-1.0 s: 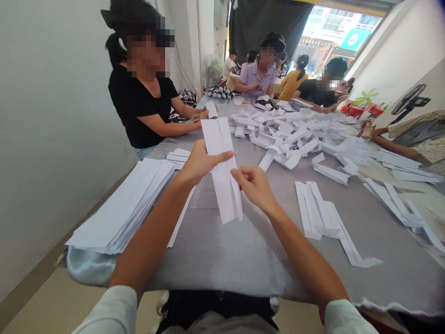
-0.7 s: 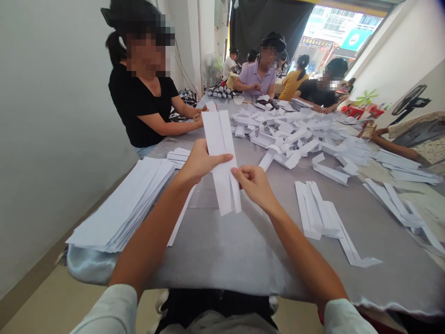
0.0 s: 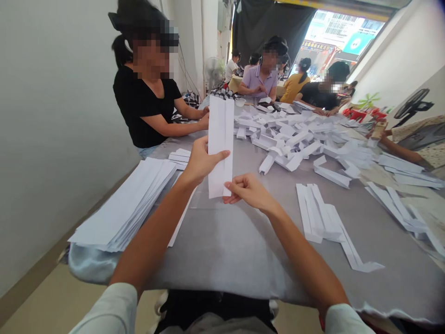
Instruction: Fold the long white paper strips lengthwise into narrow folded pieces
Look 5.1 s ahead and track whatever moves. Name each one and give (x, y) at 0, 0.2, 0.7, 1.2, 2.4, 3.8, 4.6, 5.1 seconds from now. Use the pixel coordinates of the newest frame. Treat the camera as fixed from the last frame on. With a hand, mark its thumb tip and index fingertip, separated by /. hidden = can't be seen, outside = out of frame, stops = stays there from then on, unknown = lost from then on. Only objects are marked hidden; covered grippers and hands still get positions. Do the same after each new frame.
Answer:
white paper strip: (221, 147) (221, 148) (247, 158) (257, 156) (266, 204) (245, 196) (247, 200) (241, 182)
left hand: (234, 153)/(228, 143) (234, 153)/(228, 142) (239, 183)/(240, 175) (232, 182)/(229, 174) (248, 160)/(246, 156) (243, 157)/(239, 154) (243, 150)/(237, 148) (230, 142)/(226, 138)
right hand: (222, 181)/(231, 195) (220, 189)/(229, 197) (242, 161)/(240, 176) (292, 143)/(292, 155) (265, 154)/(261, 162) (246, 168)/(244, 158) (243, 173)/(234, 157) (243, 171)/(231, 168)

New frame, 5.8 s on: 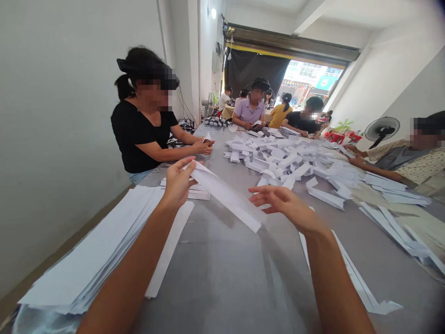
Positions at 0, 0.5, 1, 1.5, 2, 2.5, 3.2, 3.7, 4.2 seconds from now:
white paper strip: (227, 195) (237, 232) (229, 233) (232, 235) (232, 236) (236, 227) (222, 223) (230, 208) (226, 201)
left hand: (199, 161)/(197, 159) (240, 179)/(240, 179) (244, 183)/(240, 185) (244, 184)/(240, 183) (244, 183)/(239, 183) (246, 188)/(247, 189) (237, 178)/(234, 177) (245, 191)/(242, 193) (238, 178)/(233, 181)
right hand: (260, 192)/(249, 193) (233, 197)/(233, 207) (231, 198)/(239, 210) (236, 193)/(239, 208) (235, 195)/(238, 211) (243, 189)/(246, 206) (226, 203)/(235, 219) (235, 194)/(240, 211) (228, 201)/(235, 215)

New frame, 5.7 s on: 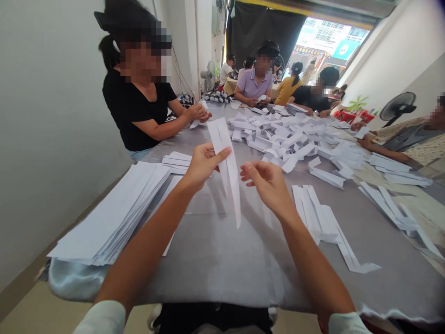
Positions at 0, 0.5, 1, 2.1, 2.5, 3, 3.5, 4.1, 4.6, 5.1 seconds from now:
white paper strip: (227, 167) (227, 173) (218, 168) (211, 164) (214, 164) (228, 152) (245, 176) (231, 197) (225, 202) (225, 213)
left hand: (235, 148)/(231, 152) (238, 150)/(233, 152) (226, 144)/(221, 148) (216, 141)/(212, 141) (219, 141)/(214, 142) (237, 157)/(232, 155) (240, 180)/(247, 176) (220, 202)/(232, 200) (213, 196)/(220, 190) (220, 204)/(222, 192)
right hand: (245, 163)/(241, 171) (235, 175)/(236, 186) (228, 188)/(231, 196) (220, 196)/(227, 208) (221, 200)/(234, 208) (238, 179)/(243, 172) (244, 183)/(244, 168) (238, 208)/(232, 198) (224, 229)/(217, 205) (234, 219)/(221, 214)

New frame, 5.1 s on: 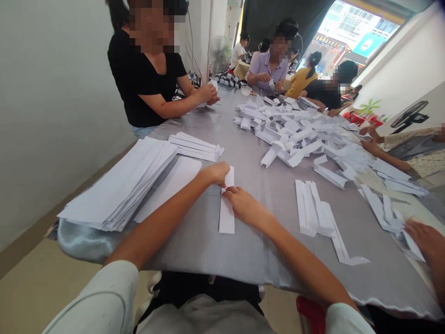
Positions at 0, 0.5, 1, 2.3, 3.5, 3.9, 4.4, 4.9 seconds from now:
left hand: (223, 188)/(225, 177) (224, 188)/(226, 179) (224, 185)/(226, 170) (235, 180)/(226, 166) (238, 178)/(226, 165) (236, 169)/(226, 165) (233, 170)/(234, 169) (232, 180)/(238, 176)
right hand: (236, 203)/(224, 198) (229, 209)/(224, 208) (223, 240)/(224, 245) (224, 258)/(213, 240) (217, 258)/(213, 240) (217, 257)/(212, 242) (222, 240)/(215, 227) (241, 199)/(236, 192)

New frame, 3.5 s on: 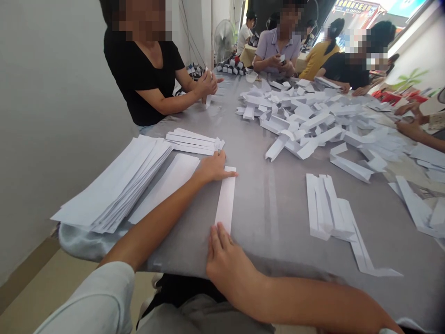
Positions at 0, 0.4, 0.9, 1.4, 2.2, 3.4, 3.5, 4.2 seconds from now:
white paper strip: (225, 201) (225, 202) (228, 194) (230, 195) (230, 197) (231, 198) (231, 198) (237, 152)
left hand: (238, 174)/(225, 160) (235, 164)/(226, 160) (232, 165)/(233, 164) (231, 176)/(239, 171) (237, 185)/(238, 179) (235, 189)/(233, 180) (238, 198)/(232, 186) (232, 180)/(233, 177)
right hand: (213, 260)/(209, 241) (213, 260)/(209, 243) (218, 242)/(212, 227) (240, 197)/(235, 189) (229, 222)/(229, 215) (215, 263)/(215, 240) (216, 263)/(216, 237) (232, 189)/(234, 173)

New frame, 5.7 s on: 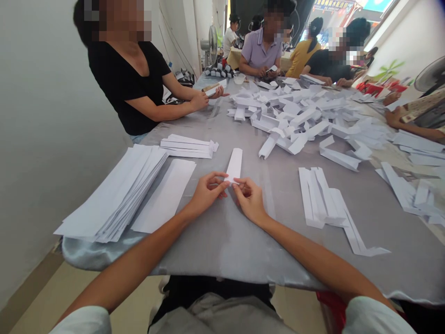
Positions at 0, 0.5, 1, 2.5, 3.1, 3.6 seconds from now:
white paper strip: (234, 167) (227, 153) (232, 150) (233, 150) (288, 161) (285, 188)
left hand: (232, 182)/(229, 178) (231, 184)/(224, 175) (235, 187)/(231, 186) (233, 184)/(230, 183) (227, 184)/(226, 179) (212, 181)/(215, 174)
right hand: (234, 184)/(233, 182) (233, 184)/(236, 177) (230, 185)/(231, 185) (231, 183)/(233, 185) (293, 192)/(295, 182) (287, 212)/(284, 202)

